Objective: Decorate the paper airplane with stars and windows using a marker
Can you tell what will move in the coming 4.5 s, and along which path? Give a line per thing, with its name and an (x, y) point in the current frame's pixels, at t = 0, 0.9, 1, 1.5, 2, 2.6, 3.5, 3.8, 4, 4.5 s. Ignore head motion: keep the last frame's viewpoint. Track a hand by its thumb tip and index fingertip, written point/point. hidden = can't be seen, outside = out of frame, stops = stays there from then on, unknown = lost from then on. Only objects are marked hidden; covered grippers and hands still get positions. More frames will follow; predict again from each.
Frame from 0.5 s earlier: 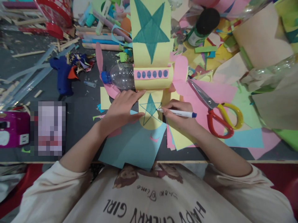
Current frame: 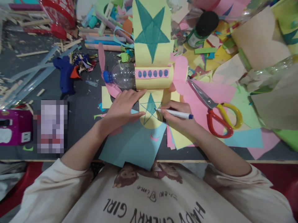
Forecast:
white marker with blue end: (175, 113) (167, 117) (166, 117) (164, 122) (169, 116) (169, 118) (180, 101) (168, 113) (167, 117) (168, 113)
bottle airplane with yellow paper wings: (151, 76) (151, 76) (151, 76) (151, 75) (151, 76) (151, 76) (149, 70) stops
left hand: (150, 114)/(146, 91) (147, 116)/(148, 100) (147, 115)/(148, 100) (145, 113)/(149, 100) (147, 113)/(148, 99) (144, 113)/(148, 100) (142, 109)/(144, 92) (144, 110)/(146, 93) stops
right hand: (158, 111)/(159, 116) (154, 115)/(152, 116) (154, 115)/(152, 116) (152, 120)/(152, 125) (155, 114)/(155, 117) (154, 116)/(153, 118) (175, 95)/(162, 94) (150, 112)/(152, 112) (152, 117)/(154, 120) (153, 109)/(154, 113)

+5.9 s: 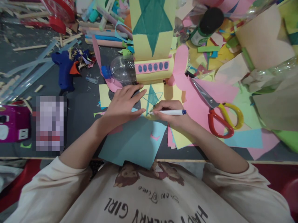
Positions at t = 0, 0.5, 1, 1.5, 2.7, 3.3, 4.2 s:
right hand: (151, 112)/(155, 117) (151, 112)/(152, 114) (153, 111)/(155, 115) (155, 106)/(155, 112) (152, 108)/(156, 113) (153, 110)/(155, 115) (152, 115)/(154, 119)

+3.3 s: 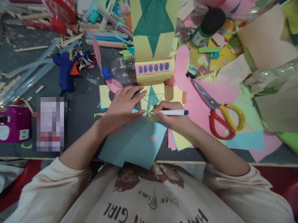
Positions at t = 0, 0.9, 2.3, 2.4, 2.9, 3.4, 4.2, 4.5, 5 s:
white marker with blue end: (170, 113) (168, 116) (167, 121) (169, 118) (169, 119) (169, 118) (170, 115) (171, 111) (176, 104)
right hand: (153, 111)/(156, 116) (152, 116)/(154, 120) (153, 116)/(156, 123) (155, 113)/(159, 121) (155, 111)/(160, 120) (155, 112)/(159, 120) (154, 112)/(157, 118) (155, 109)/(158, 115) (156, 101)/(162, 109)

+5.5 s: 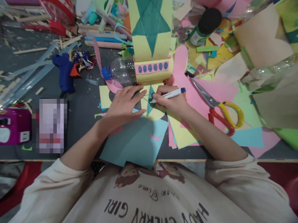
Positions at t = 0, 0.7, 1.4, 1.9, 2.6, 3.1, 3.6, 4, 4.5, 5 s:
white marker with blue end: (169, 95) (170, 94) (174, 110) (170, 113) (169, 115) (185, 102) (176, 98) (170, 100) stops
left hand: (145, 109)/(146, 92) (148, 110)/(147, 92) (145, 109)/(147, 93) (147, 110)/(147, 93) (146, 109)/(146, 93) (141, 106)/(150, 97) (144, 108)/(148, 97) (144, 110)/(147, 94) stops
right hand: (151, 96)/(163, 101) (153, 97)/(164, 101) (156, 107)/(159, 108) (152, 111)/(158, 117) (153, 113)/(158, 119) (166, 95)/(167, 103) (152, 98)/(164, 103) (152, 99)/(163, 105) stops

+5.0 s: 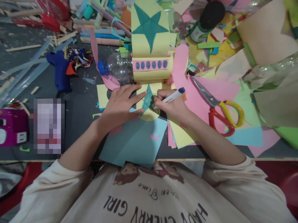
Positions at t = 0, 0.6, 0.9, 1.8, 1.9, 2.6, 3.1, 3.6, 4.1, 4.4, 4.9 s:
white marker with blue end: (171, 98) (180, 94) (176, 99) (172, 99) (175, 96) (172, 99) (173, 97) (174, 97) (173, 98) (175, 96) (172, 99)
right hand: (151, 100)/(163, 104) (156, 88)/(165, 100) (151, 99)/(159, 100) (153, 103)/(164, 106) (154, 99)/(164, 104) (153, 103)/(165, 106) (153, 98)/(163, 103) (154, 102)/(165, 105) (155, 99)/(165, 104) (155, 96)/(164, 102) (152, 104)/(166, 107)

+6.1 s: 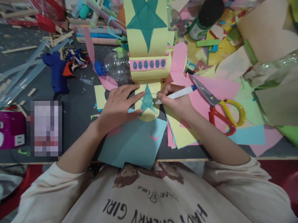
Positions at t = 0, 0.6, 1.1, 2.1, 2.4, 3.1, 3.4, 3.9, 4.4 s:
white marker with blue end: (176, 95) (173, 98) (176, 95) (183, 93) (177, 96) (180, 93) (180, 101) (176, 103) (177, 102)
right hand: (154, 95)/(165, 100) (153, 104)/(166, 105) (154, 95)/(165, 100) (169, 87)/(163, 99) (150, 95)/(164, 102) (154, 97)/(168, 104) (155, 98)/(161, 99) (157, 101)/(166, 109) (158, 102)/(165, 108)

